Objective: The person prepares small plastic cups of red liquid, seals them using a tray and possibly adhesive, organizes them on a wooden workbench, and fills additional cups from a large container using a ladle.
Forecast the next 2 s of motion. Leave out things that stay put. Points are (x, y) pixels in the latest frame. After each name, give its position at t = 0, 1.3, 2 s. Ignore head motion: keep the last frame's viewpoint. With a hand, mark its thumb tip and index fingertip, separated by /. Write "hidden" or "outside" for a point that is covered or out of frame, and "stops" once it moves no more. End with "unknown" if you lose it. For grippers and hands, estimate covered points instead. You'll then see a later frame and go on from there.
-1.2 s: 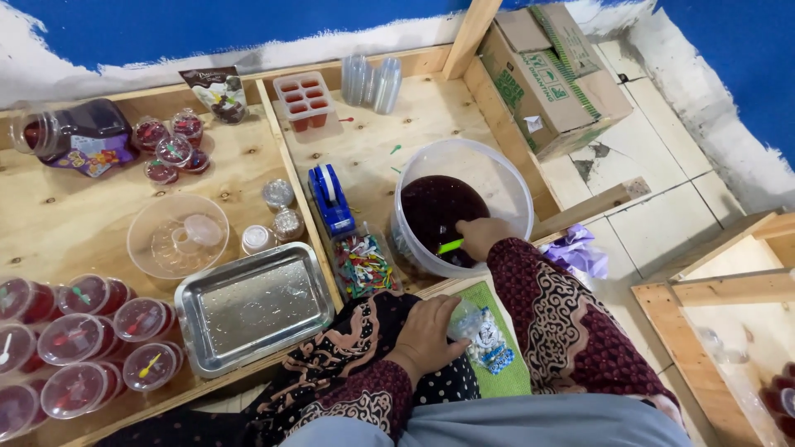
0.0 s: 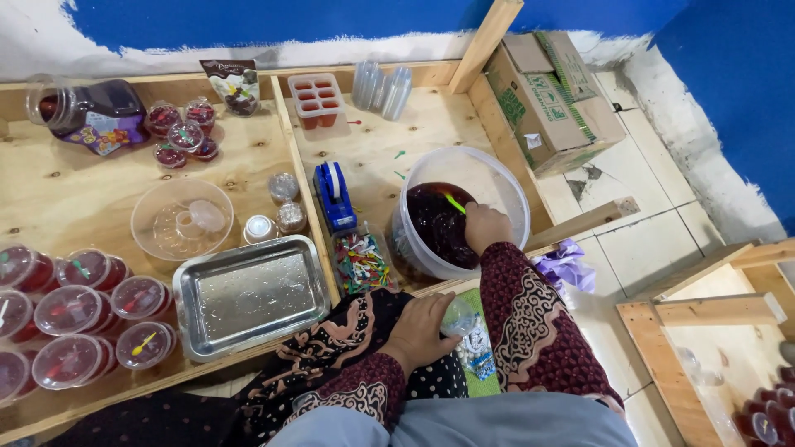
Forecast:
green plastic ladle: (456, 205) (456, 222) (537, 227)
small clear plastic cup: (455, 320) (411, 295) (467, 214)
left hand: (454, 337)/(452, 294) (429, 316)/(398, 267) (478, 231)/(453, 193)
right hand: (473, 217)/(475, 217) (480, 229)/(481, 222) (582, 247)/(581, 245)

